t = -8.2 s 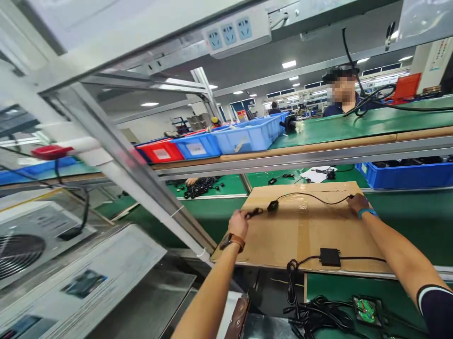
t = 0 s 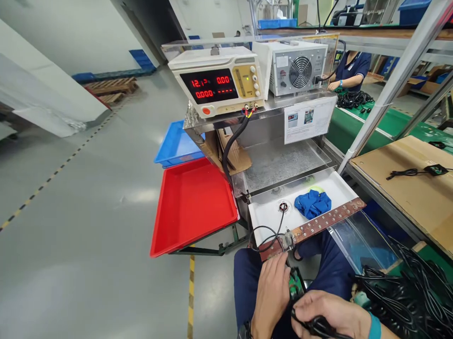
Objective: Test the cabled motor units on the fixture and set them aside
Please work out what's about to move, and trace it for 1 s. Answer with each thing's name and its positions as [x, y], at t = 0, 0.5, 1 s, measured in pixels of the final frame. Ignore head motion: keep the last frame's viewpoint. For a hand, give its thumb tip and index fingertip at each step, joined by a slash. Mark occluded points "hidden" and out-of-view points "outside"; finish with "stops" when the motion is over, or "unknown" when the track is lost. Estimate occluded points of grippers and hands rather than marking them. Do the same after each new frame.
black cabled motor unit: [296, 285] [297, 270] [296, 264]
right hand: [295, 299]/[297, 317] [291, 256]/[299, 269] [288, 249]/[298, 264]

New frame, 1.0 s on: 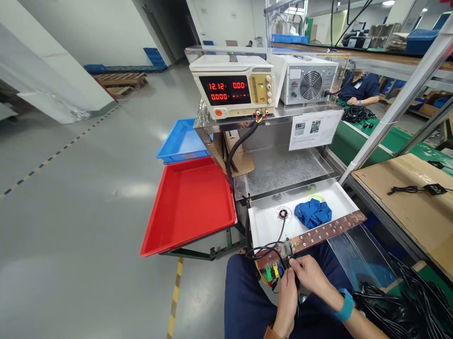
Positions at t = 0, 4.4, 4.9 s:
black cabled motor unit: [294, 275] [274, 233] [321, 203]
right hand: [287, 258]/[296, 275] [280, 216]/[282, 211] [323, 181]/[331, 177]

